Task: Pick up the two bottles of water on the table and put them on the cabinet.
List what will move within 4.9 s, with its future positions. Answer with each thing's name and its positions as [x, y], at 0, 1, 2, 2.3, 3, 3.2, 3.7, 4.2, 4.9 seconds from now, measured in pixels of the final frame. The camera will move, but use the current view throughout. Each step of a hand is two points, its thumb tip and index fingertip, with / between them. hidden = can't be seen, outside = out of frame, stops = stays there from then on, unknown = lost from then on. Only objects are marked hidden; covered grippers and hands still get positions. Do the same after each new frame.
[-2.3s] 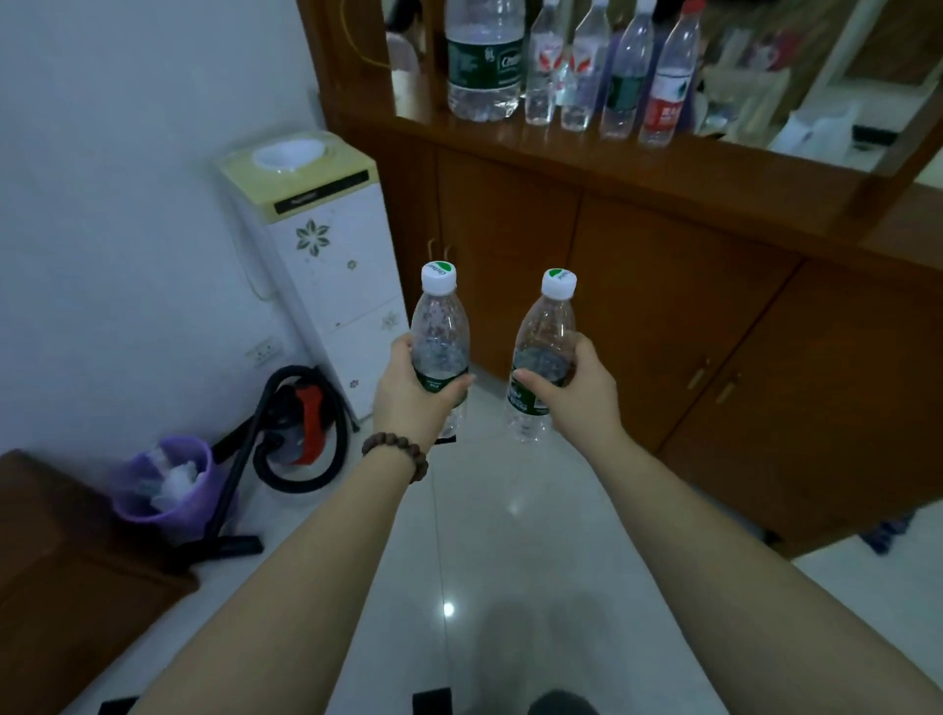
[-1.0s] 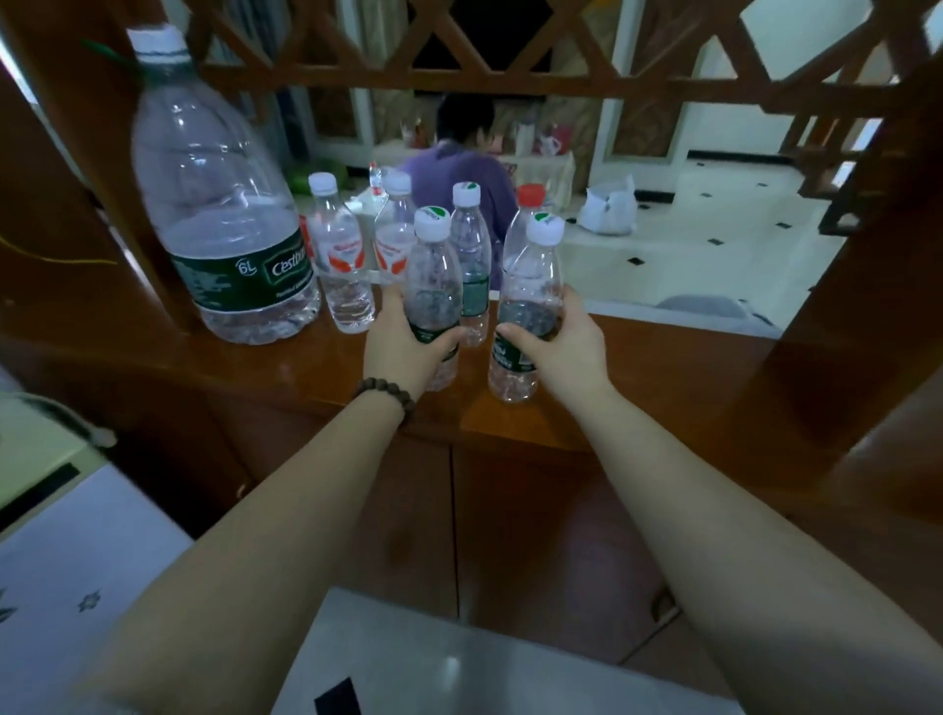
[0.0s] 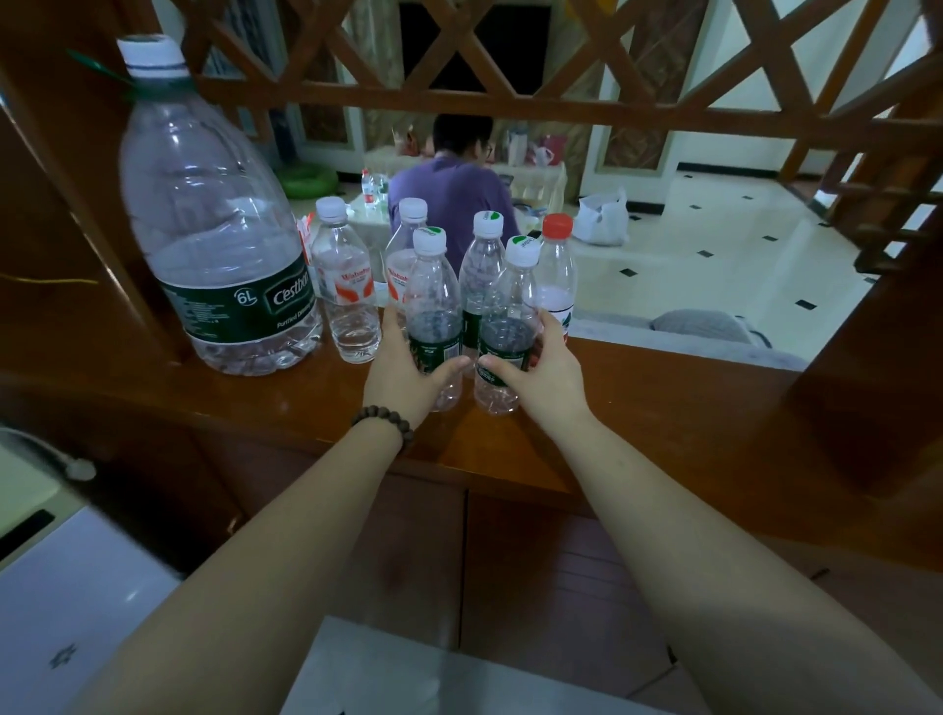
small green-label bottle with white cap: [433, 321] [412, 347] hidden hidden hidden hidden hidden hidden hidden
small green-label bottle with white cap: [508, 327] [489, 352] hidden hidden hidden hidden hidden hidden hidden
left hand: [470, 355]/[398, 298] [531, 613]/[514, 526] unknown
right hand: [479, 357]/[526, 307] [606, 658]/[668, 613] unknown

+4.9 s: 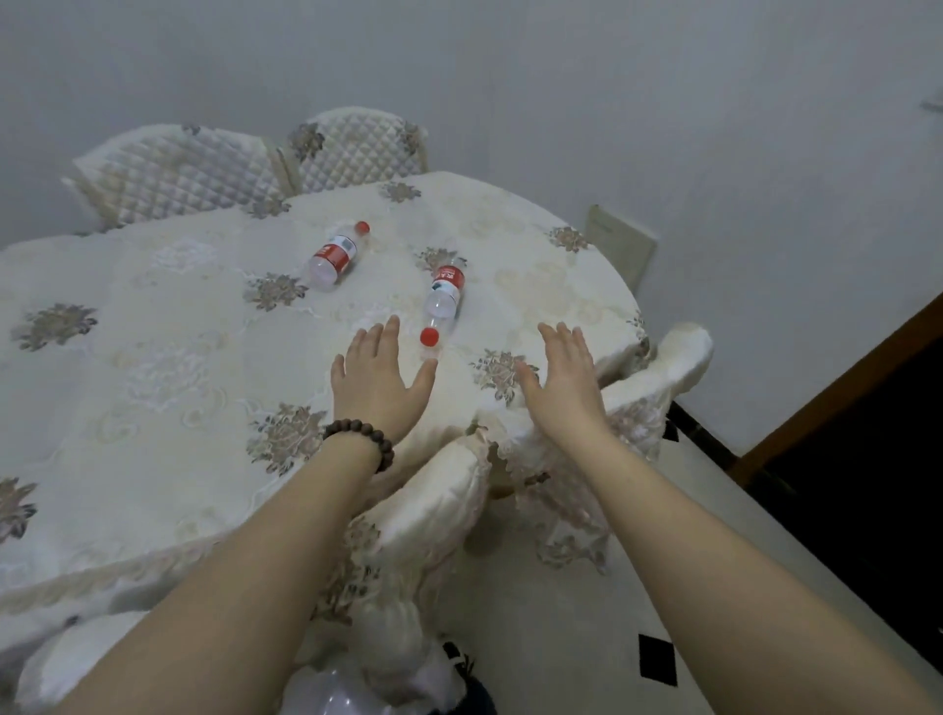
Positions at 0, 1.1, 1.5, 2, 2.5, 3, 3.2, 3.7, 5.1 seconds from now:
red-capped bottle with red and white label: [337, 257] [337, 257] [342, 250] [338, 262] [332, 226] [224, 237] [115, 299] hidden hidden
red-capped bottle with red and white label: [443, 301] [438, 306] [439, 241] [437, 224] [429, 200] [341, 208] [259, 241] outside hidden
left hand: [428, 356]/[389, 314] [366, 297]/[332, 278] [361, 244]/[332, 228] [354, 256]/[325, 250] [359, 221]/[332, 220] [274, 230]/[232, 231] [182, 281]/[118, 293] unknown
right hand: [520, 357]/[546, 322] [449, 298]/[426, 284] [438, 253]/[445, 229] [434, 236]/[442, 215] [425, 212]/[432, 192] [340, 224]/[345, 206] [261, 263]/[261, 239] outside unknown

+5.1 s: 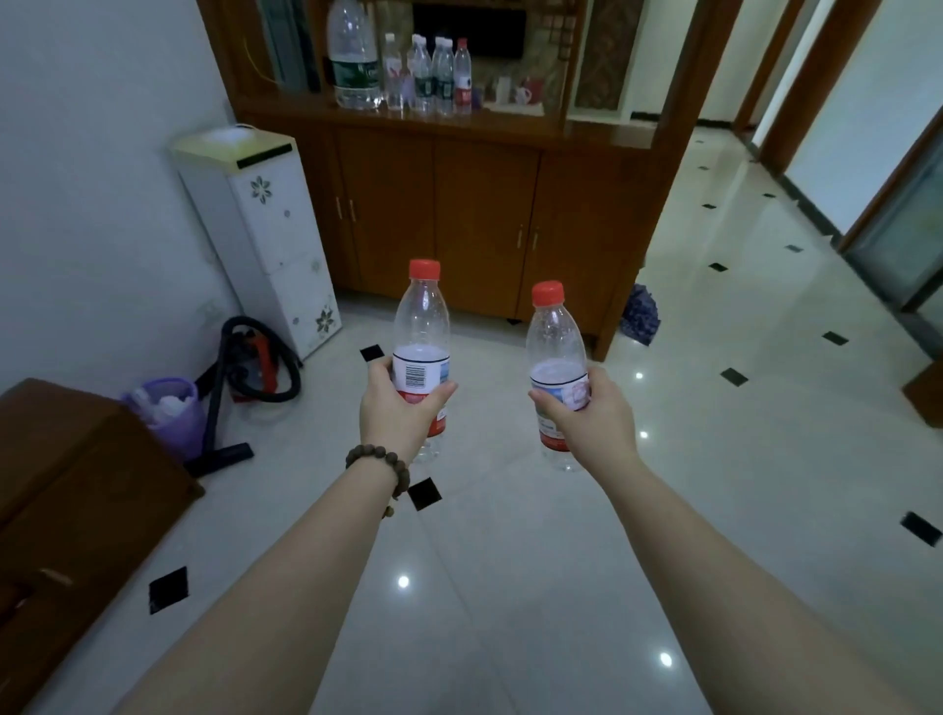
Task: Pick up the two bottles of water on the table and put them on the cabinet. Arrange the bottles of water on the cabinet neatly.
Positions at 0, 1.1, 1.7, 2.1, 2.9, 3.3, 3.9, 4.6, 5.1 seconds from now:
red-capped bottle with red and white label: [421, 361] [409, 172] [447, 102] [468, 83] [493, 83] [493, 82] [485, 80] stops
red-capped bottle with red and white label: [557, 377] [467, 166] [502, 102] [506, 80] [510, 73] [511, 74] [474, 61] stops
left hand: [451, 380]/[406, 359] [423, 184]/[401, 175] [459, 111]/[441, 102] [478, 92]/[462, 84] [501, 94]/[490, 85] [502, 88]/[487, 83] [474, 90]/[462, 81] [392, 51]/[375, 36] [388, 38]/[386, 23]
right hand: [533, 388]/[563, 373] [460, 182]/[481, 182] [494, 114]/[507, 116] [500, 91]/[514, 93] [504, 88]/[518, 88] [503, 91]/[520, 87] [484, 90]/[494, 82] [423, 31]/[426, 19] [405, 34]/[409, 33]

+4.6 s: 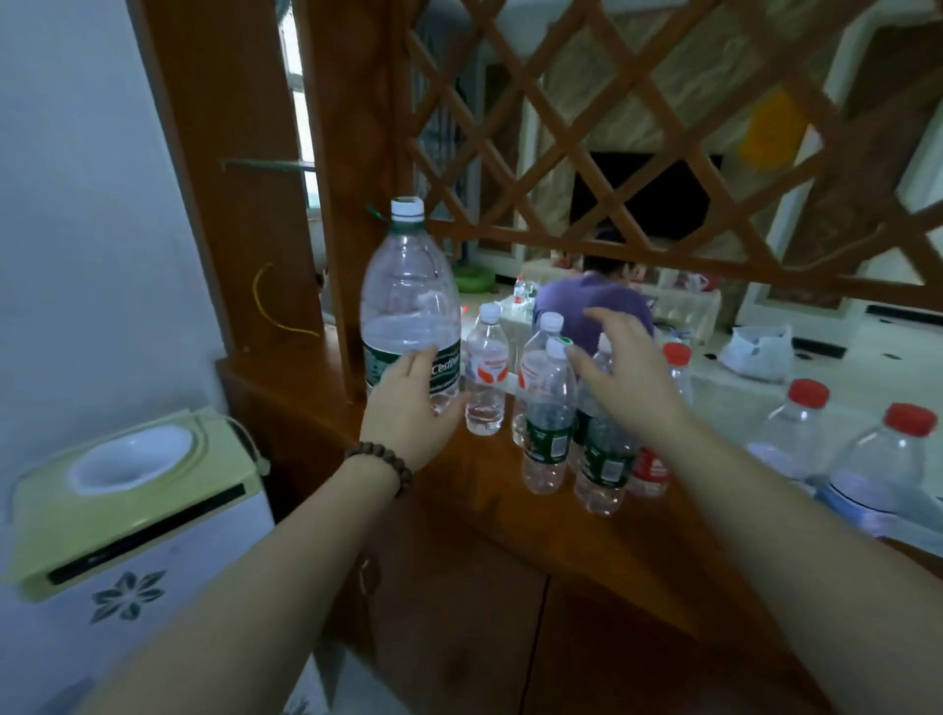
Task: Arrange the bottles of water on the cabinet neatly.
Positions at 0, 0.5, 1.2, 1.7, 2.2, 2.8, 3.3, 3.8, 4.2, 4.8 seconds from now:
small green-label bottle with white cap: [548, 420] [548, 420] [548, 420] [548, 420] [548, 420] [545, 415] [472, 376] [447, 367] [448, 369] [462, 368]
small green-label bottle with white cap: [609, 445] [609, 445] [609, 445] [609, 445] [609, 445] [608, 434] [531, 395] [490, 384] [490, 387] [497, 392]
white-capped bottle with orange and white label: [486, 372] [486, 372] [476, 361] [473, 357] [480, 341] stops
white-capped bottle with orange and white label: [535, 379] [535, 379] [527, 372] [508, 368] [517, 371] stops
left hand: [466, 387]/[432, 339] [480, 318]/[485, 285] [486, 313]/[495, 300] [479, 304]/[495, 295] [497, 301]/[502, 274] [567, 370]/[571, 343] [480, 336]/[479, 305] [458, 334]/[466, 307] [457, 337]/[465, 303] [557, 299]/[556, 264]
right hand: [568, 346]/[586, 310] [525, 314]/[537, 304] [519, 331]/[533, 319] [502, 326]/[513, 312] [517, 314]/[529, 291] [615, 382]/[611, 349] [537, 339]/[545, 314] [482, 333]/[487, 311] [485, 340]/[489, 310] [566, 308]/[582, 279]

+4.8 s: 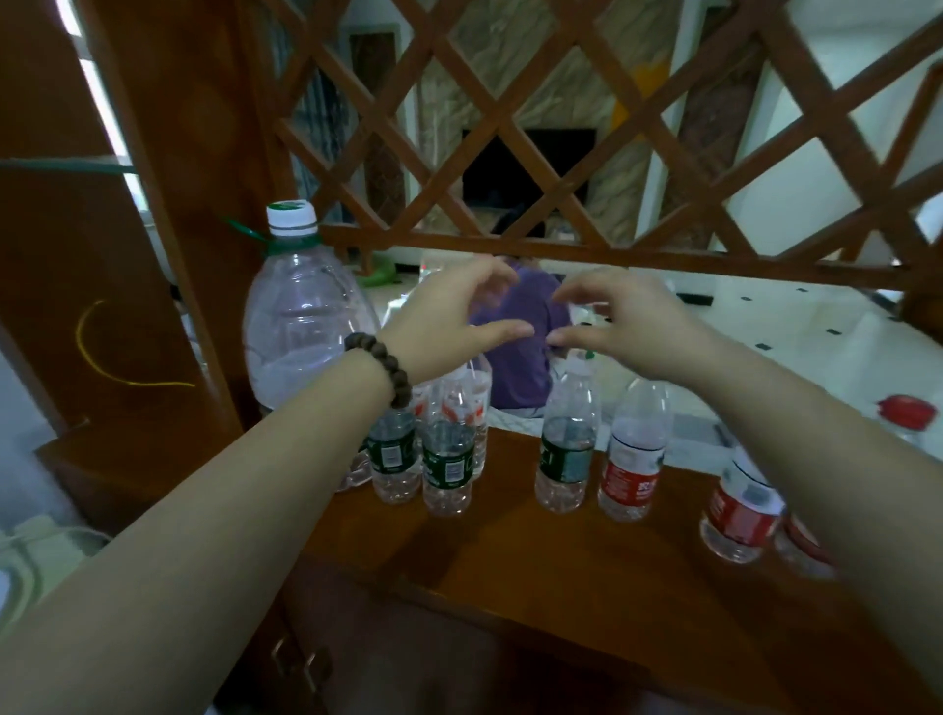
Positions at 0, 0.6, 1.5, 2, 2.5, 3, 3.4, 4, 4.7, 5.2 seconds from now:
small green-label bottle with white cap: [567, 435] [579, 435] [525, 421] [531, 418] [558, 418] stops
red-capped bottle with red and white label: [748, 494] [748, 494] [748, 494] [748, 494] [748, 494] [748, 494] [790, 486] [626, 477] [522, 477] [516, 469]
red-capped bottle with red and white label: [832, 516] [832, 516] [832, 516] [832, 516] [832, 516] [832, 516] [908, 504] [748, 483] [587, 477] [575, 472]
red-capped bottle with red and white label: [637, 445] [653, 444] [584, 431] [582, 434] [605, 430] stops
left hand: [531, 330]/[517, 282] [605, 378]/[593, 342] [532, 366]/[527, 333] [542, 365]/[538, 317] [613, 337]/[604, 292] [848, 431]/[824, 358] [843, 434]/[832, 387] [654, 391]/[648, 340] [529, 419]/[533, 379] [519, 403]/[523, 362]
right hand: [542, 338]/[550, 296] [640, 386]/[642, 352] [568, 376]/[571, 348] [562, 386]/[561, 343] [626, 373]/[626, 328] [924, 417]/[935, 347] [900, 452]/[901, 394] [730, 393]/[739, 358] [569, 405]/[568, 372] [566, 401]/[567, 365]

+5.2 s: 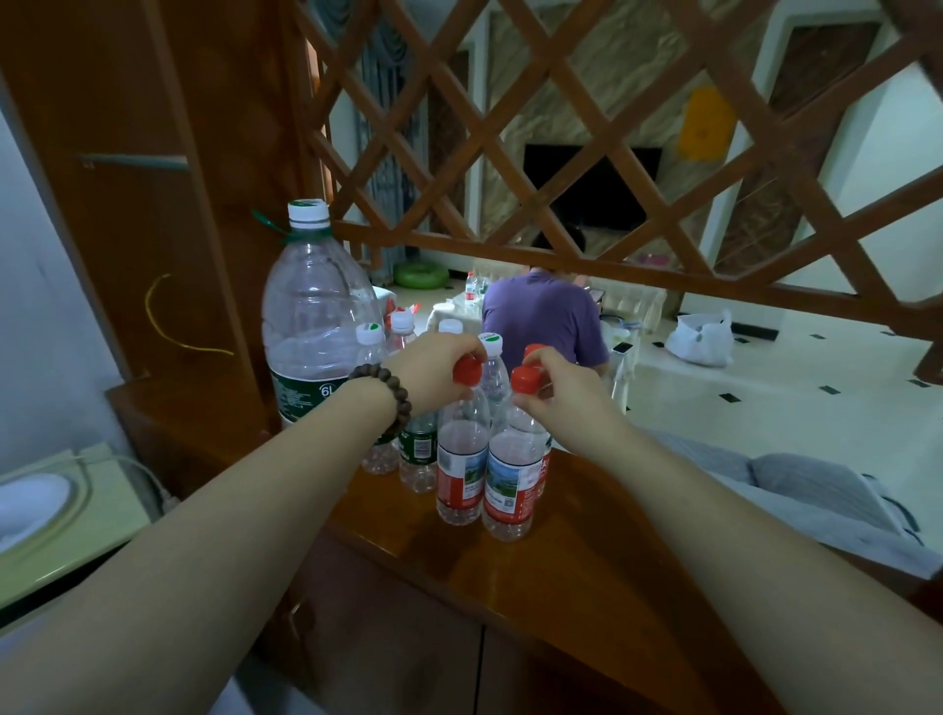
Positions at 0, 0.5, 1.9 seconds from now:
left hand: [473, 389]/[483, 353] [454, 372]/[442, 321] [473, 461]/[394, 417]
right hand: [514, 391]/[523, 360] [521, 407]/[555, 347] [480, 498]/[548, 426]

